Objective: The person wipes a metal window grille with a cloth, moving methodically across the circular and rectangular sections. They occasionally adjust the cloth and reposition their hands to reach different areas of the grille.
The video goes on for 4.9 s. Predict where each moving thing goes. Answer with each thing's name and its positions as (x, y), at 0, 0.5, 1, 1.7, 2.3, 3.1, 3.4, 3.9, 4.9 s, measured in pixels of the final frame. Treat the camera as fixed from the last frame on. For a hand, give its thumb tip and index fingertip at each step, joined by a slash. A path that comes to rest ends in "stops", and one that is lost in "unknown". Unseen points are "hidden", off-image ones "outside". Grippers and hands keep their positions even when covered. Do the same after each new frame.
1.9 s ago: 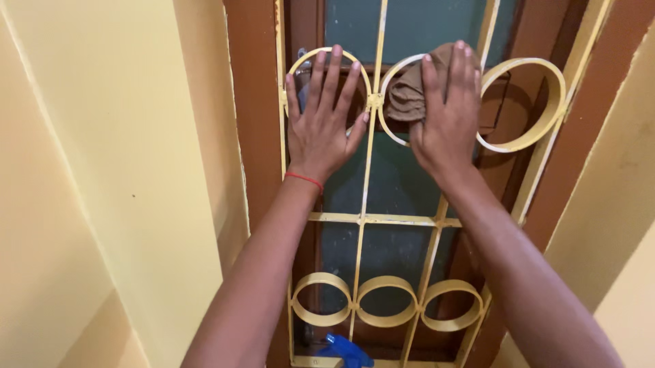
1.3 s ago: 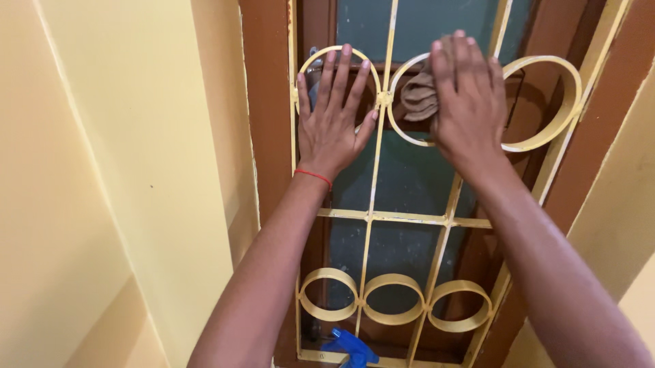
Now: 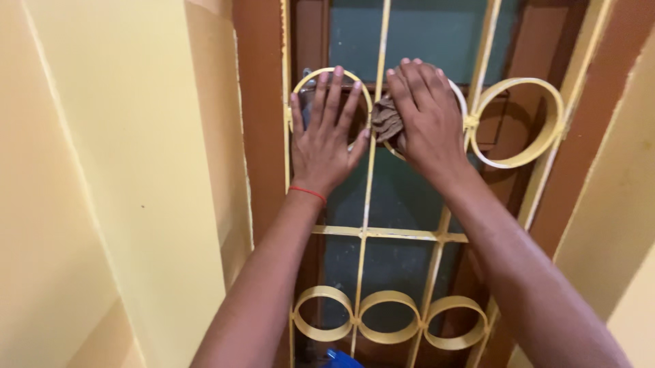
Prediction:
brown cleaning cloth: (395, 116) (449, 133) (425, 108) (440, 155) (482, 129) (514, 108) (485, 126) (590, 85) outside
left hand: (369, 130)/(357, 79) (365, 132)/(356, 82) (374, 117)/(368, 68) (369, 117)/(363, 64) (410, 134)/(428, 78) (407, 133)/(424, 77) (407, 136)/(424, 80) (407, 138)/(425, 78) (453, 61)/outside
right hand: (395, 116)/(395, 73) (462, 150)/(459, 96) (432, 124)/(451, 70) (418, 195)/(401, 175) (504, 129)/(498, 84) (524, 102)/(543, 71) (486, 122)/(494, 93) (585, 86)/(600, 74) outside

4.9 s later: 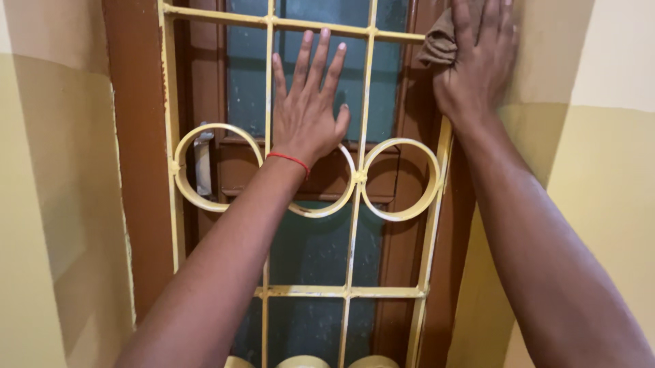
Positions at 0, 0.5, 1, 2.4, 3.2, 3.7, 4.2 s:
brown cleaning cloth: (448, 39) (442, 104) (436, 165) (436, 140) (436, 153) (434, 155) (349, 173)
left hand: (343, 109)/(344, 43) (342, 144)/(339, 98) (334, 160)/(325, 113) (328, 175)/(321, 125) (326, 182)/(316, 135) (331, 194)/(318, 148) (309, 200)/(312, 152)
right hand: (453, 53)/outside (422, 117)/(443, 79) (428, 174)/(452, 143) (429, 148)/(444, 114) (421, 163)/(442, 132) (432, 166)/(447, 129) (348, 180)/(336, 147)

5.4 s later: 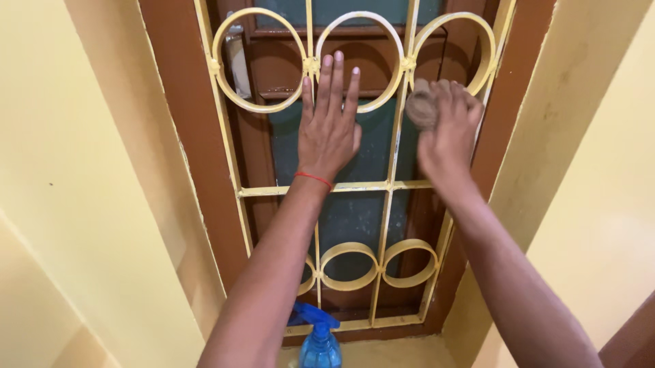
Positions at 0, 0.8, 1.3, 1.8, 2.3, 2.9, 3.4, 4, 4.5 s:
brown cleaning cloth: (426, 105) (463, 89) (462, 108) (459, 133) (469, 203) (397, 286) (391, 318) (369, 312) (380, 285)
left hand: (348, 119)/(353, 65) (348, 127)/(354, 75) (348, 138)/(357, 89) (346, 143)/(351, 92) (401, 198)/(381, 154) (374, 282)/(374, 270) (367, 301)/(371, 282) (355, 278)/(359, 269) (372, 290)/(372, 274)
right hand: (435, 115)/(439, 84) (463, 102)/(460, 59) (466, 116)/(476, 79) (467, 146)/(451, 117) (472, 196)/(459, 174) (406, 252)/(396, 243) (383, 278)/(364, 262) (378, 272)/(371, 261) (392, 241)/(385, 231)

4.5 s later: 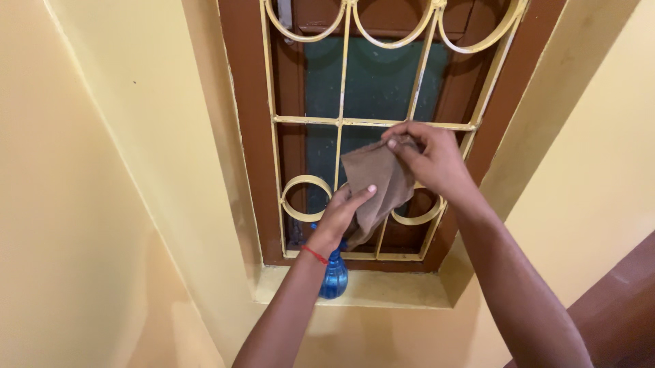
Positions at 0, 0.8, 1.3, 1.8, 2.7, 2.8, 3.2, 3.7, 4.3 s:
brown cleaning cloth: (378, 184) (387, 232) (391, 244) (386, 213) (387, 222) (383, 225) (364, 206) (349, 202) (387, 169)
left hand: (371, 190)/(372, 185) (362, 173)/(386, 174) (355, 163)/(380, 191) (381, 185)/(384, 185) (392, 176)/(389, 177) (372, 173)/(373, 172) (350, 218)/(357, 204) (328, 187)/(353, 180) (376, 168)/(393, 146)
right hand: (390, 142)/(386, 136) (415, 172)/(400, 186) (400, 179)/(395, 179) (402, 189)/(416, 167) (394, 202)/(397, 181) (387, 200)/(389, 184) (360, 176)/(364, 161) (371, 217)/(354, 206) (363, 190)/(404, 143)

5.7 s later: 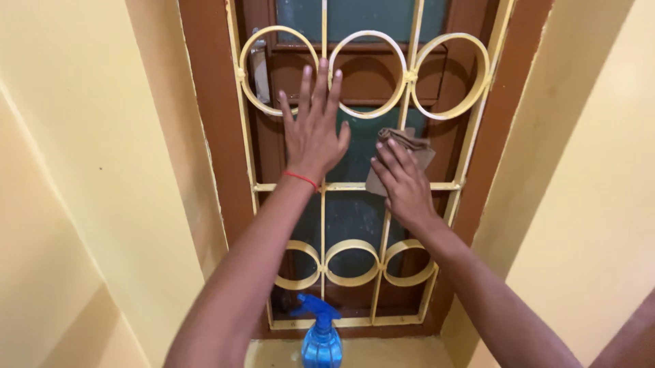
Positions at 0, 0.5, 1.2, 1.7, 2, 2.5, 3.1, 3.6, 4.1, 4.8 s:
brown cleaning cloth: (402, 158) (420, 67) (344, 57) (362, 114) (418, 90) (436, 70) (468, 72) (510, 49) outside (492, 124)
left hand: (344, 126)/(338, 70) (339, 92)/(326, 38) (325, 95)/(316, 43) (323, 118)/(316, 44) (338, 92)/(336, 22) (383, 87)/(383, 30) (379, 90)/(386, 30) stops
right hand: (393, 188)/(374, 158) (388, 91)/(394, 42) (317, 92)/(312, 41) (368, 146)/(336, 116) (408, 127)/(389, 98) (403, 108)/(405, 60) (460, 94)/(476, 48) (485, 76)/(515, 18) outside (459, 136)/(489, 100)

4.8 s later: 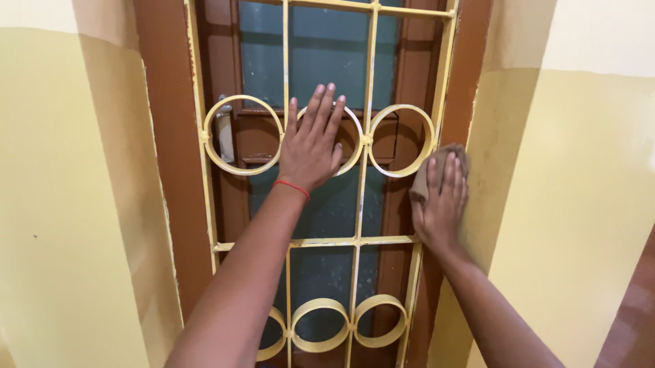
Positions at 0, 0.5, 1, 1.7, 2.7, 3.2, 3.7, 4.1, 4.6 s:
brown cleaning cloth: (440, 176) (454, 81) (437, 181) (448, 88) (445, 121) (375, 124) (398, 185) (365, 135) (368, 128)
left hand: (337, 144)/(340, 94) (333, 143)/(341, 93) (330, 143)/(341, 93) (330, 148)/(338, 100) (294, 141)/(279, 94) (293, 143)/(275, 97) (292, 144)/(273, 98) (290, 143)/(270, 95) (289, 145)/(269, 101)
right hand: (414, 187)/(435, 155) (424, 95)/(453, 60) (411, 197)/(432, 164) (415, 105)/(442, 70) (416, 140)/(438, 107) (353, 151)/(362, 108) (407, 216)/(380, 187) (348, 181)/(334, 132) (356, 162)/(342, 121)

